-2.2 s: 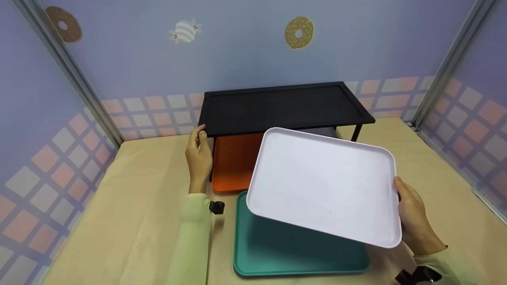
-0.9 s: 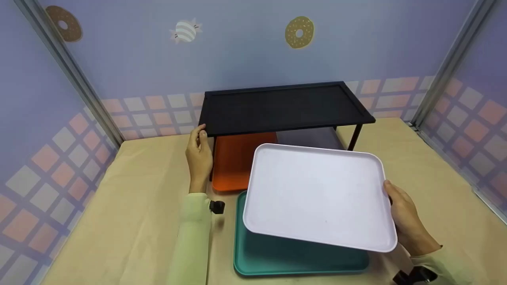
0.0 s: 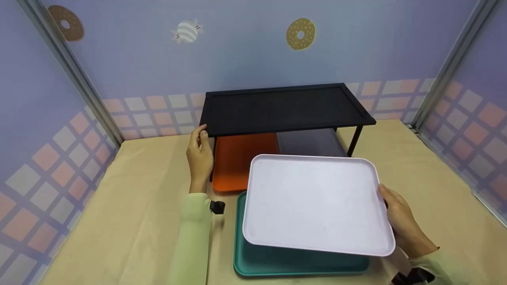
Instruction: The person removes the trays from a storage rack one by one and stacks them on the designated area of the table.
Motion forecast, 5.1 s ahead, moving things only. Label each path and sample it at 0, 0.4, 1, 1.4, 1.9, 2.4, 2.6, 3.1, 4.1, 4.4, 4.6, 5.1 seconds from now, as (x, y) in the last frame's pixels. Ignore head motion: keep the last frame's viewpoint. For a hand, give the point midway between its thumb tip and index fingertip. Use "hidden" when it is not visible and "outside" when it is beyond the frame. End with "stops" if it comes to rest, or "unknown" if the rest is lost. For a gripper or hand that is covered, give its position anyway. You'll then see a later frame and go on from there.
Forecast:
pale lilac tray: (316, 202) (314, 206) (310, 212) (308, 217) (306, 220) (303, 226) (302, 226) (300, 227) stops
right hand: (371, 181) (366, 184) (359, 188) (354, 191) (351, 193) (351, 197) (349, 199) (347, 205) (346, 210) (345, 210) (346, 209) (345, 185)

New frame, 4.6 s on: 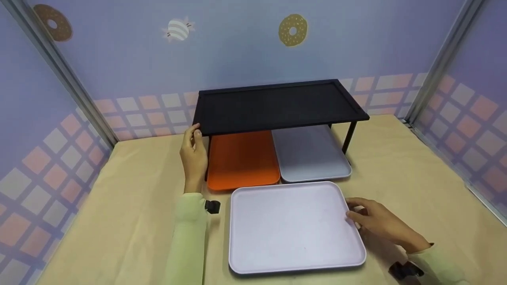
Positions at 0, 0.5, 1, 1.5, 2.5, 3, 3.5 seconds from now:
pale blue tray: (308, 146) (308, 146) (308, 146) (308, 143) (312, 141) (319, 148) (327, 154)
right hand: (341, 204) (340, 181) (338, 170) (337, 155) (352, 145) (359, 147) (371, 151)

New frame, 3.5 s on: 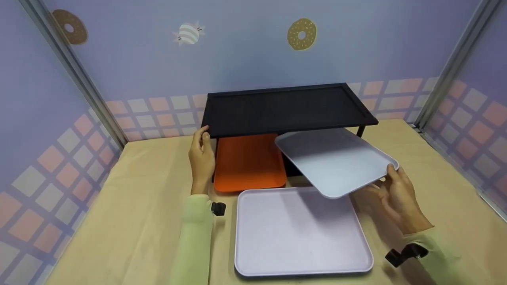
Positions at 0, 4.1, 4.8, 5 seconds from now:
pale blue tray: (335, 158) (339, 189) (334, 198) (332, 201)
right hand: (380, 156) (399, 174) (392, 176) (390, 176)

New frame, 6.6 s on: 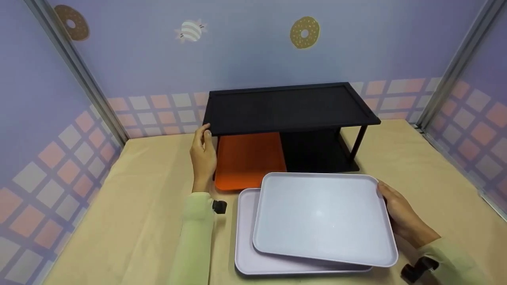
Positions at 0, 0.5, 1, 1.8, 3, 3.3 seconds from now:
pale blue tray: (323, 217) (317, 221) (307, 225) (304, 227) stops
right hand: (368, 181) (361, 180) (352, 181) (344, 189) (297, 169) unknown

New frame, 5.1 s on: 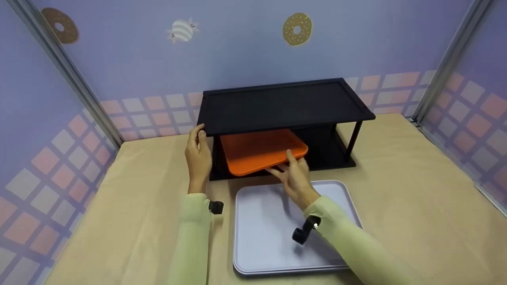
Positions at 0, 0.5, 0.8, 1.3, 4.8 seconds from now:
orange tray: (260, 146) (270, 152) (277, 156) (297, 161) hidden
right hand: (285, 144) (307, 147) (318, 150) (343, 153) unknown

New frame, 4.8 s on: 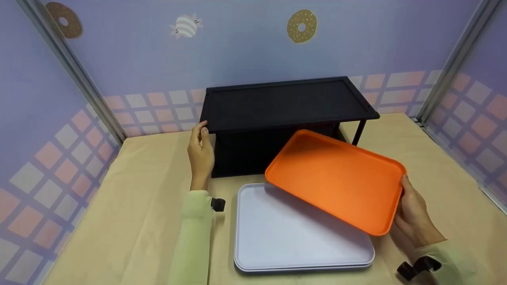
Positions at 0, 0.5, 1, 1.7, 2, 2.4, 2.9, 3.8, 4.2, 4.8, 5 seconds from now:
orange tray: hidden hidden (328, 190) (325, 196) (325, 199) (323, 201) (321, 209) (319, 218) (315, 219) (303, 218) (303, 219)

